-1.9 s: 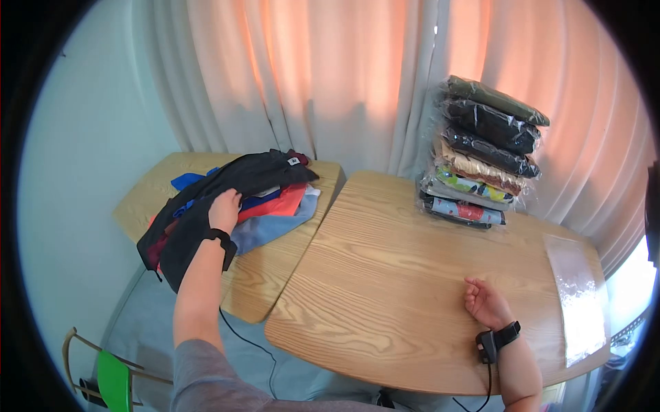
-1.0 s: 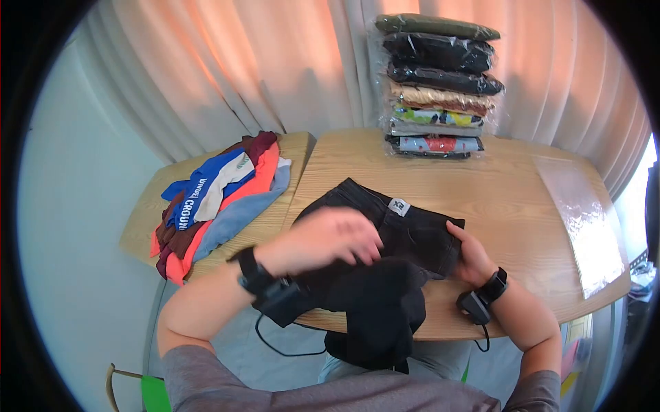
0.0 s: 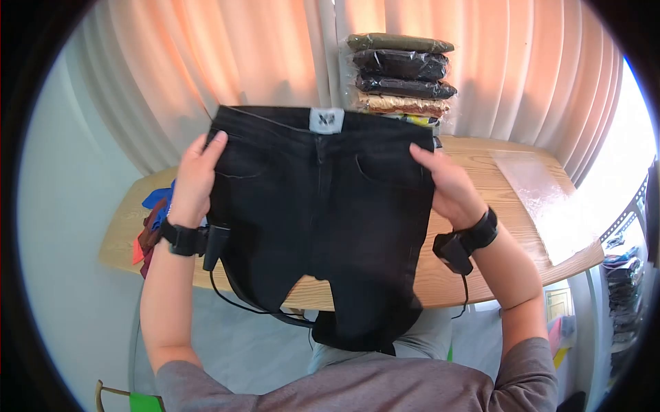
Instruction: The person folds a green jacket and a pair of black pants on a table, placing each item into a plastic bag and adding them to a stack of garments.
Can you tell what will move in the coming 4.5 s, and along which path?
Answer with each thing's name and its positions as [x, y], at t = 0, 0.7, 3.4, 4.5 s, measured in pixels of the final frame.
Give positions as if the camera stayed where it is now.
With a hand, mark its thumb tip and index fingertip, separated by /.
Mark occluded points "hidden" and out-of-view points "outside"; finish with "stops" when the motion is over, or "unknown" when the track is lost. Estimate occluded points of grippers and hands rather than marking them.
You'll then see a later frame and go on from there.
black pants: [322, 216] [284, 319] [251, 257] [357, 254]
left hand: [222, 133]/[233, 134] [257, 200]/[257, 183] unknown
right hand: [413, 148]/[396, 146] [266, 137]/[235, 183] [418, 299]/[425, 286] [521, 215]/[529, 213]

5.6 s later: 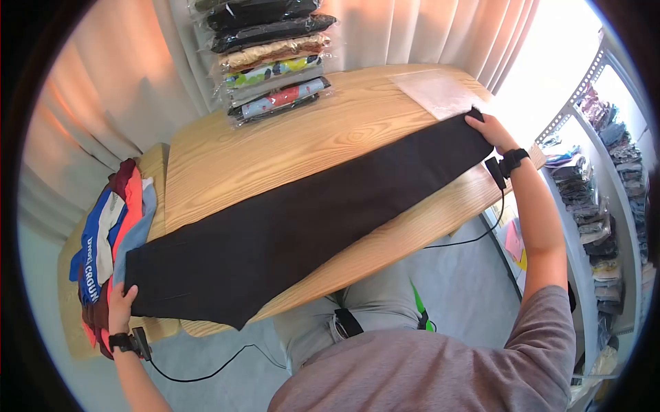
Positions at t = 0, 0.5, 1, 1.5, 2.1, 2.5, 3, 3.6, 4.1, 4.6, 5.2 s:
black pants: [294, 227] [285, 233] [297, 227] [302, 220] [314, 217] [312, 219] [269, 237] [267, 243] [269, 249] [270, 249] [312, 229]
left hand: [133, 290]/[127, 279] [209, 225]/[211, 216] [220, 215]/[213, 215] [221, 212]/[215, 209] [221, 213]/[216, 212] [233, 196]/[229, 189] [287, 313]/[269, 280] [240, 311]/[234, 291] [222, 318]/[223, 303] [214, 296]/[211, 293] [275, 300]/[267, 273]
right hand: [466, 119]/[469, 122] [437, 150]/[435, 144] [438, 145]/[442, 142] [440, 134]/[440, 129] [461, 153]/[470, 151] [486, 124]/[490, 123] [312, 307]/[282, 280] [305, 274]/[298, 259] [319, 270]/[307, 258] [321, 257]/[323, 250] [323, 253]/[327, 246]

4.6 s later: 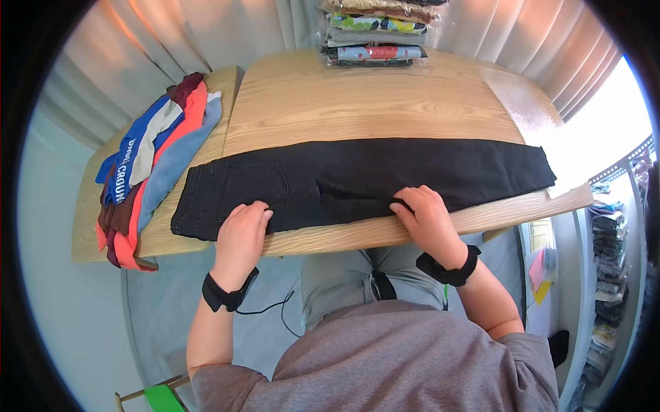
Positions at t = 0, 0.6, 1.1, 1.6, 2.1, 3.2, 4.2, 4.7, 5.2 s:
black pants: [351, 181] [398, 175] [398, 175] [396, 174] [370, 181] [345, 179] [304, 191] [287, 191] [287, 191]
left hand: [268, 216]/[265, 213] [334, 236]/[334, 207] [293, 242]/[289, 213] unknown
right hand: [395, 206]/[398, 200] [396, 203]/[402, 198] [544, 194]/[539, 193] [523, 169]/[515, 162] [461, 202]/[449, 170] [501, 176]/[495, 169] [379, 215]/[356, 185] [352, 229]/[331, 191] [348, 225]/[321, 201]

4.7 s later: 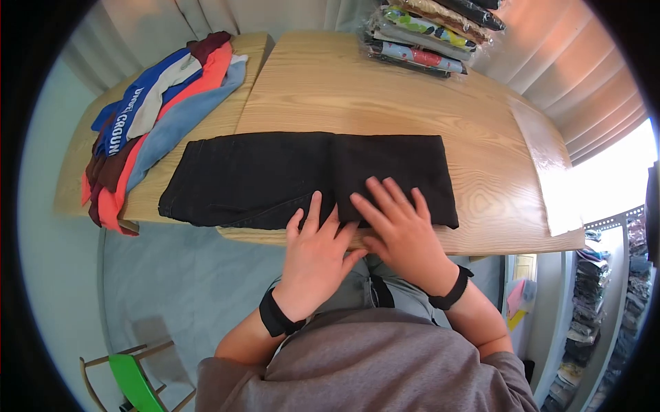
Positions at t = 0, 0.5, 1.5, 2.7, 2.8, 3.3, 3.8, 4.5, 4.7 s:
black pants: [315, 177] [315, 177] [354, 166] [404, 168] [406, 169] [401, 172] [422, 185] [454, 241] [466, 244]
left hand: [361, 251]/[352, 222] [224, 228]/[229, 211] [205, 128]/[206, 107] [376, 224]/[412, 190] [387, 234]/[417, 192] [399, 252]/[421, 207] [439, 273]/[456, 220] [482, 228]/[482, 188] [491, 221]/[493, 185]
right hand: [375, 232]/[365, 189] [370, 227]/[350, 196] [380, 227]/[359, 194] [376, 236]/[370, 212] [390, 247]/[378, 230] [481, 212]/[464, 198] [488, 205]/[471, 195] [532, 242]/[509, 216] [515, 283]/[502, 231]

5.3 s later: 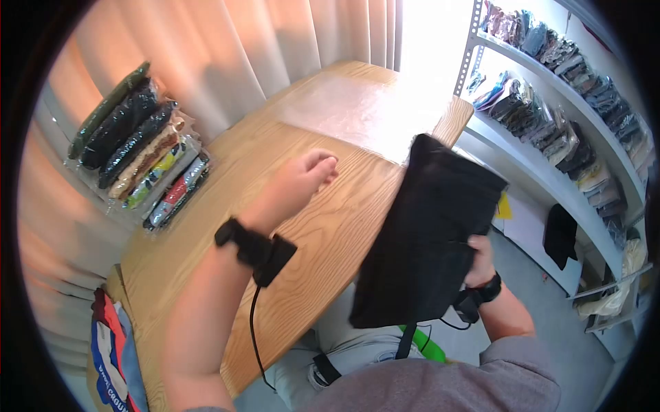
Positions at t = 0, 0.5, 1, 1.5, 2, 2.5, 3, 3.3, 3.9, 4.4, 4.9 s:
black pants: [428, 235] [486, 221] [463, 216] [409, 222] [344, 257] [370, 294] [302, 350] [298, 352] [277, 356] [254, 350] [229, 354]
clear plastic bag: [356, 115] [365, 118] [338, 135] [274, 255] [232, 315] [233, 317] [211, 310] [198, 311] [186, 330] [187, 331] [182, 337]
left hand: [331, 158]/[337, 162] [356, 146]/[355, 150] [325, 152]/[323, 152] [273, 353]/[267, 331] [259, 398]/[233, 371] [273, 369]/[245, 345] [234, 360]/[217, 328] [231, 365]/[214, 333] [232, 389]/[226, 363] [235, 398]/[221, 382] [233, 409]/[206, 397]
right hand: [470, 240]/[441, 226] [514, 232]/[492, 218] [497, 224]/[470, 210] [455, 214]/[423, 206] [399, 228]/[363, 228] [433, 271]/[395, 266] [311, 315]/[300, 310] [292, 312]/[288, 320] [255, 308]/[259, 321] [260, 329]/[248, 315] [233, 329]/[229, 327]

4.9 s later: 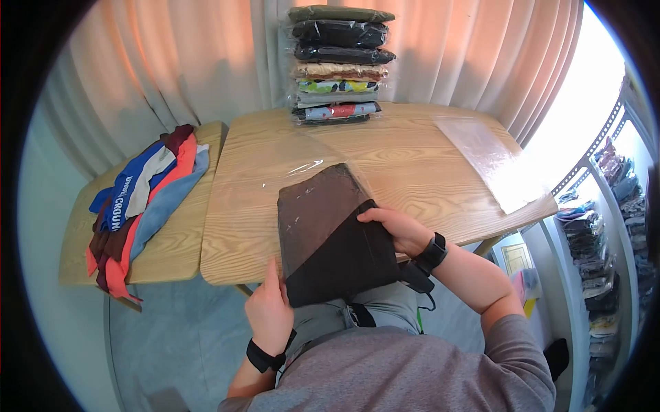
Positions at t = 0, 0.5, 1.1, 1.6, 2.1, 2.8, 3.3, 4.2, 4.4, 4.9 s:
black pants: [333, 235] [340, 216] [355, 195] [333, 170] [332, 174] [332, 174] [332, 174] [326, 194] [330, 157] [337, 215]
clear plastic bag: [304, 196] [317, 205] [350, 207] [335, 208] [341, 213] [344, 226] [343, 242] [334, 117] [339, 123] [344, 200]
left hand: [280, 285]/[270, 257] [292, 276]/[286, 246] [355, 274]/[362, 244] [336, 287]/[347, 262] [302, 296]/[309, 272] [284, 247]/[287, 262] [273, 275]/[279, 255] [222, 120]/[234, 130] [227, 142]/[243, 152] [266, 236]/[276, 250]
right hand: [362, 217]/[353, 216] [367, 200]/[359, 201] [386, 200]/[382, 189] [344, 183]/[331, 187] [333, 225]/[328, 211] [420, 215]/[418, 204] [415, 245]/[405, 220] [419, 99]/[403, 115] [425, 117]/[407, 133] [421, 213]/[407, 228]

